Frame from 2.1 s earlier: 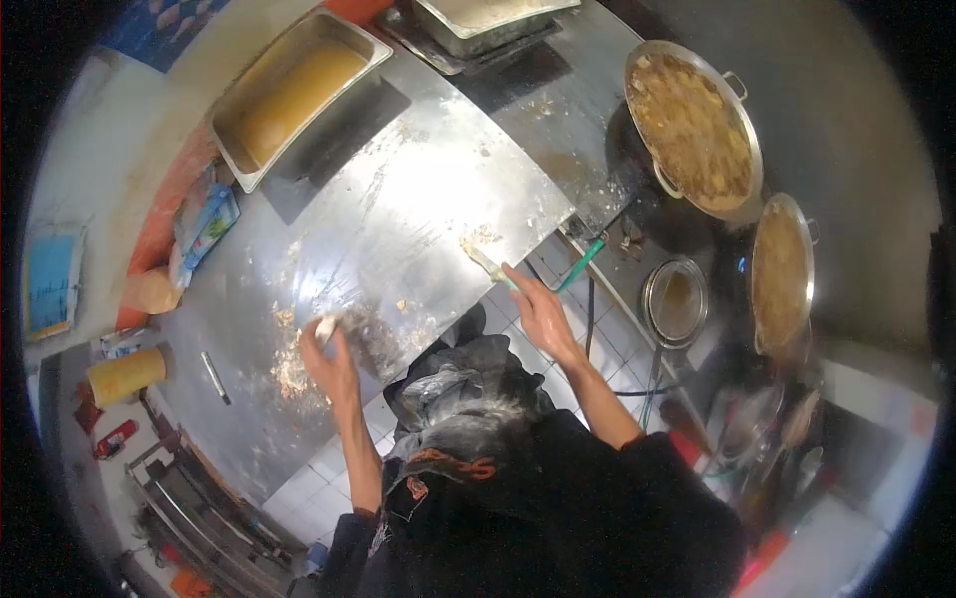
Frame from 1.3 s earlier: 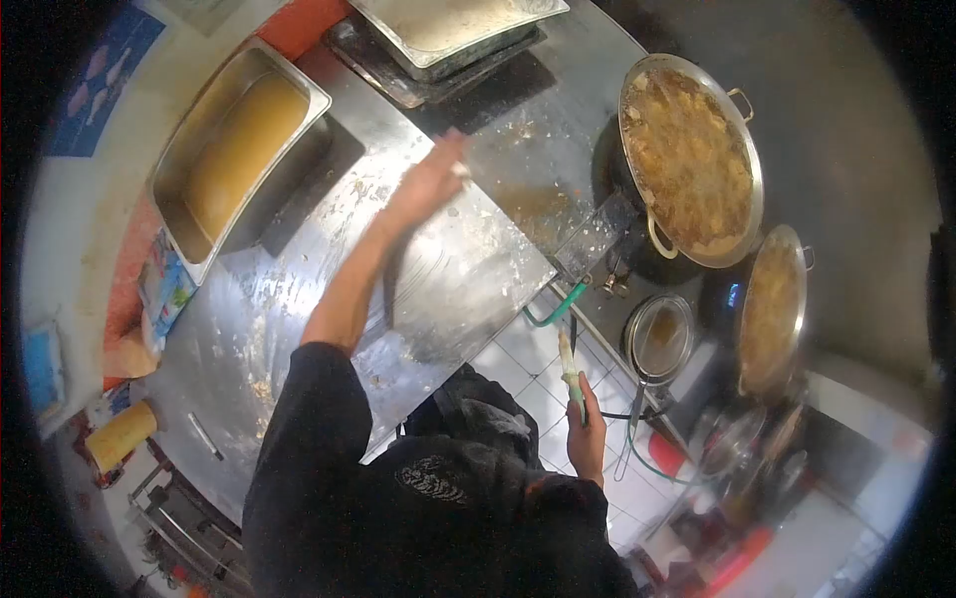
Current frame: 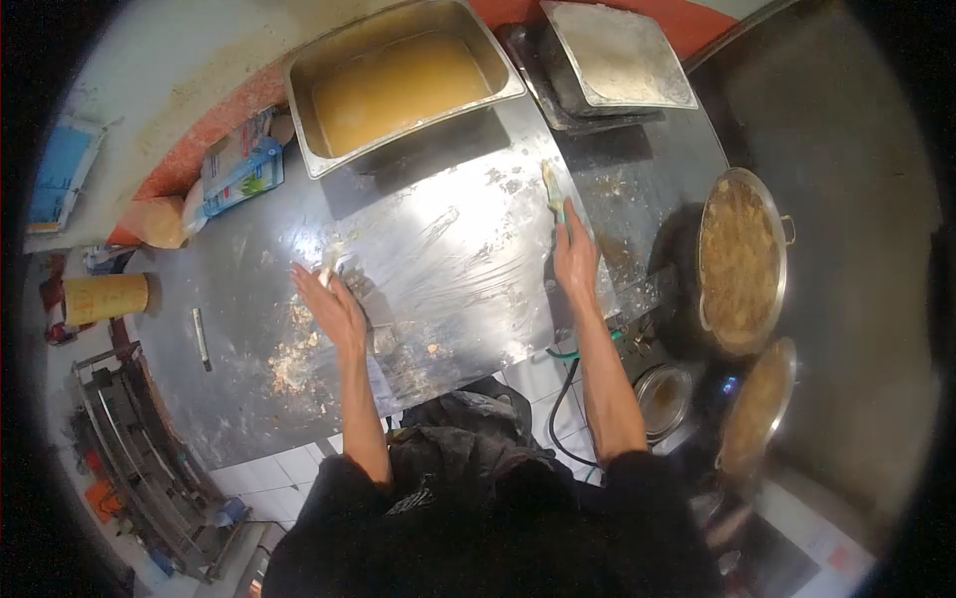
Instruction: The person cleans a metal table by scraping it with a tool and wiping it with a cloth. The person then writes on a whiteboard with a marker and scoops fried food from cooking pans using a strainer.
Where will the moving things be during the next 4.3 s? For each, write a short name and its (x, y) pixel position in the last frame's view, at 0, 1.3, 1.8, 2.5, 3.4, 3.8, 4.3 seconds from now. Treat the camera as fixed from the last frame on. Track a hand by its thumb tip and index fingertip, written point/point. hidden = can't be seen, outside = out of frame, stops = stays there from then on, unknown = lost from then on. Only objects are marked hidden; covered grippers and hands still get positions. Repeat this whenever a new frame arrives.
green-handled knife: (554, 194) (473, 239) (470, 259) (517, 234) (527, 265) (515, 291) (535, 232)
small white wiping cloth: (326, 275) (297, 314) (295, 318) (291, 313) (292, 315) (294, 315) (298, 309)
left hand: (333, 276)/(297, 266) (302, 312)/(291, 306) (303, 317)/(291, 310) (298, 312)/(284, 304) (301, 313)/(282, 305) (303, 312)/(271, 302) (307, 306)/(280, 294)
right hand: (558, 231)/(567, 204) (493, 270)/(489, 241) (486, 294)/(481, 264) (537, 261)/(537, 233) (542, 292)/(541, 262) (530, 318)/(530, 289) (545, 264)/(554, 237)

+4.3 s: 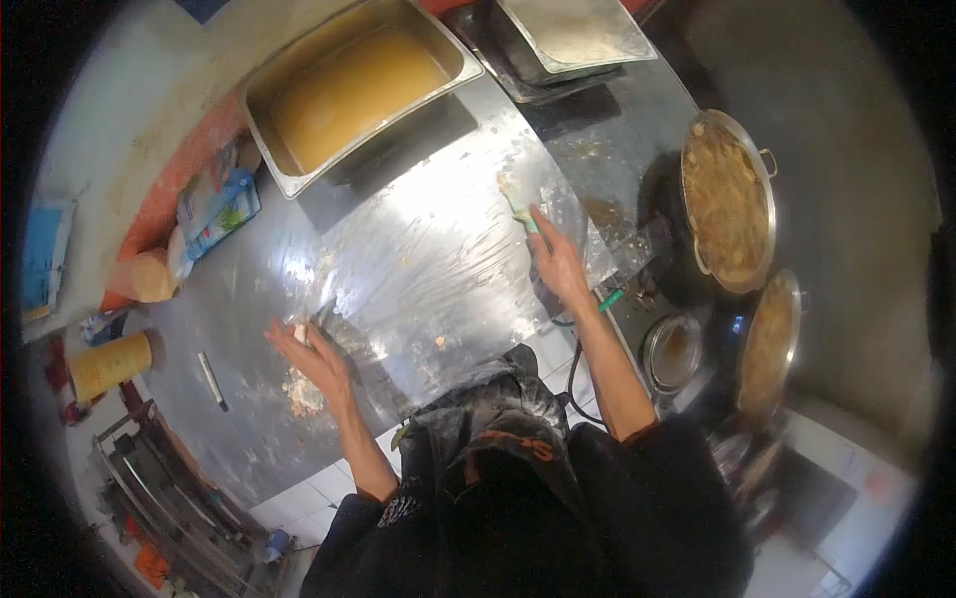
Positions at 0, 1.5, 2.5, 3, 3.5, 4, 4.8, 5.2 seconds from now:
green-handled knife: (518, 208) (474, 205) (450, 208) (473, 197) (491, 211) (447, 249) (398, 240) (391, 244)
small white wiping cloth: (300, 330) (287, 339) (273, 351) (275, 352) (272, 354) (272, 353) (258, 379) (252, 420)
left hand: (309, 325)/(280, 320) (293, 337)/(263, 335) (284, 352)/(269, 350) (284, 352)/(256, 352) (278, 353)/(252, 356) (281, 354)/(254, 354) (264, 379)/(244, 380) (257, 417)/(238, 426)
right hand: (535, 237)/(539, 209) (490, 227)/(489, 202) (473, 224)/(472, 195) (489, 214)/(492, 185) (502, 239)/(503, 210) (464, 271)/(464, 241) (425, 269)/(418, 235) (413, 266)/(407, 231)

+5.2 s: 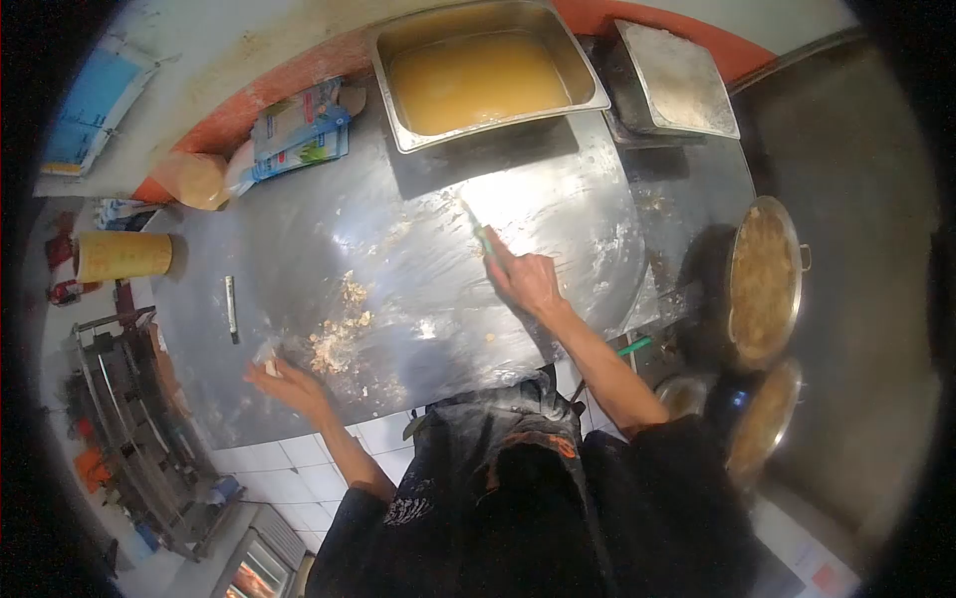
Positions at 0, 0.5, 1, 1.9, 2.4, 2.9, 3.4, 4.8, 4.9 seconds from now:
green-handled knife: (478, 230) (455, 241) (442, 259) (410, 267) (425, 274) (420, 271) (396, 284) (412, 267) (405, 270)
small white wiping cloth: (269, 360) (271, 398) (272, 401) (257, 369) (254, 368) (255, 365) (258, 362) (253, 369) (253, 369)
left hand: (276, 360)/(250, 362) (277, 399)/(255, 399) (279, 401)/(252, 400) (261, 366)/(252, 362) (260, 363)/(252, 360) (260, 362)/(252, 360) (262, 359)/(242, 350) (259, 372)/(249, 370) (259, 371)/(248, 369)
right hand: (493, 258)/(497, 223) (480, 266)/(478, 233) (461, 286)/(459, 252) (432, 296)/(426, 261) (440, 300)/(440, 265) (433, 304)/(430, 268) (419, 310)/(411, 277) (429, 291)/(429, 253) (420, 301)/(417, 265)

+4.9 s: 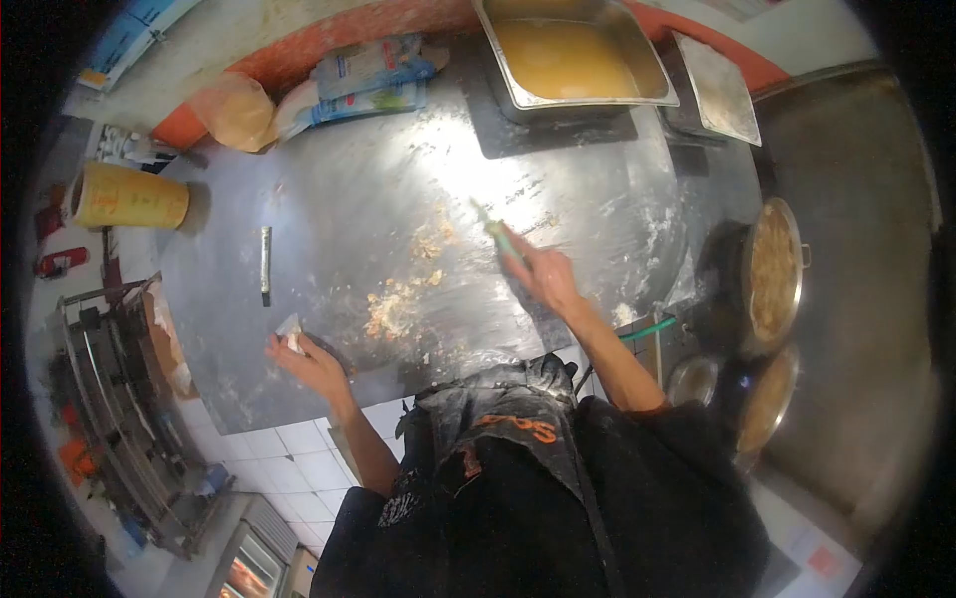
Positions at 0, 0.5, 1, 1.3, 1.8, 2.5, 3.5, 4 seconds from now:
green-handled knife: (493, 227) (468, 244) (490, 246) (491, 252) (538, 231) (544, 228) (494, 261) (507, 255)
right hand: (507, 260)/(505, 224) (492, 265)/(491, 229) (500, 274)/(501, 238) (515, 279)/(516, 244) (543, 264)/(554, 233) (545, 276)/(551, 246) (517, 292)/(513, 257) (515, 284)/(520, 248)

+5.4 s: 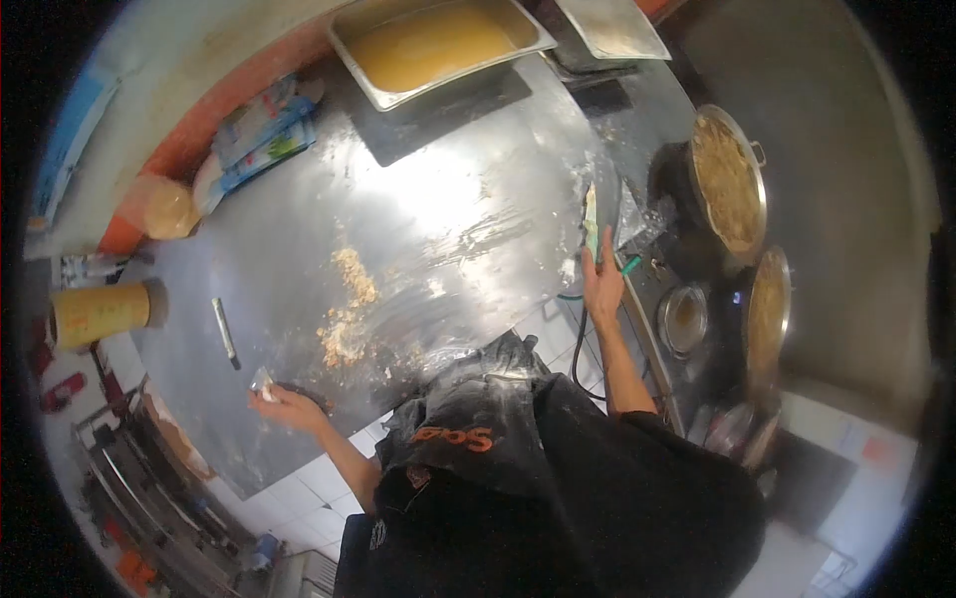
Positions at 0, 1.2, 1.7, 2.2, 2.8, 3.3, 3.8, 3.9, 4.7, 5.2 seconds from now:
green-handled knife: (592, 221) (550, 264) (522, 260) (515, 249) (533, 142) (515, 125) (474, 144) (450, 167) (393, 214) (386, 289)
small white wiping cloth: (264, 386) (289, 370) (296, 389) (295, 382) (294, 391) (296, 404) (295, 413) (295, 411) (307, 436) (394, 508)
left hand: (270, 385)/(250, 391) (298, 371)/(277, 371) (305, 387)/(285, 389) (304, 382)/(284, 383) (304, 391)/(284, 393) (305, 406)/(286, 413) (303, 415)/(289, 419) (303, 411)/(286, 416) (313, 436)/(299, 442) (400, 507)/(390, 517)
right hand: (587, 252)/(607, 230) (556, 288)/(561, 258) (545, 281)/(546, 251) (530, 270)/(524, 241) (533, 155)/(534, 132) (518, 144)/(523, 124) (478, 164)/(480, 144) (458, 180)/(457, 158) (420, 214)/(411, 189) (417, 277)/(394, 259)

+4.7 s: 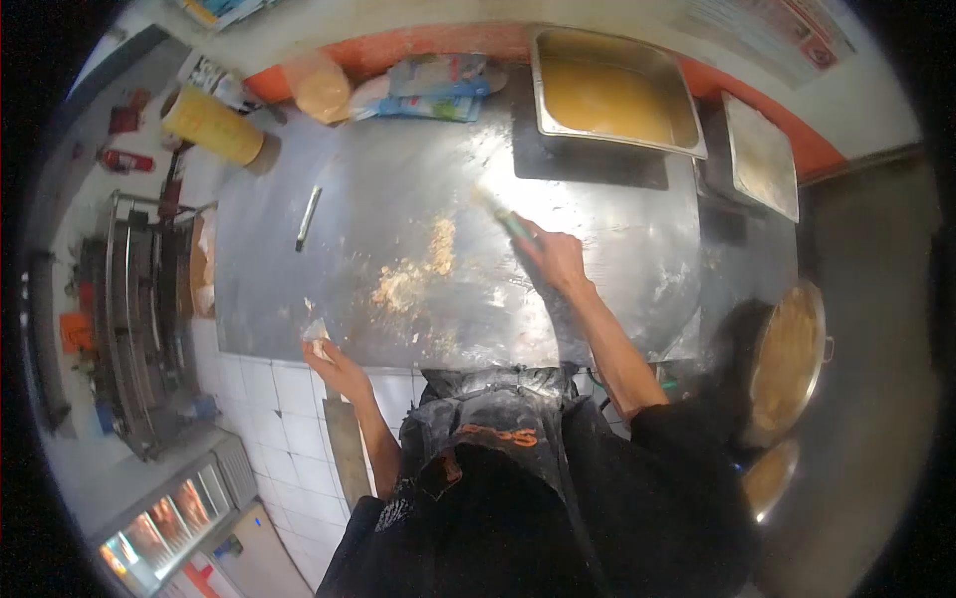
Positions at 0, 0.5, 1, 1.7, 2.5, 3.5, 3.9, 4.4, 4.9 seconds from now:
green-handled knife: (503, 218) (461, 272) (466, 287) (466, 306) (458, 320) (470, 345) (522, 343) (495, 373) (449, 378)
small white wiping cloth: (317, 339) (339, 445) (302, 440) (292, 460) (321, 457) (327, 454) (328, 458) (326, 454) (321, 453)
left hand: (322, 342)/(306, 340) (345, 448)/(330, 450) (306, 445)/(296, 441) (295, 460)/(294, 460) (322, 458)/(318, 459) stops
right hand: (525, 232)/(530, 207) (491, 279)/(483, 253) (478, 316)/(485, 291) (459, 329)/(477, 307) (445, 349)/(462, 323) (463, 364)/(485, 341) (506, 358)/(529, 340) (489, 388)/(507, 368) (456, 407)/(475, 388)

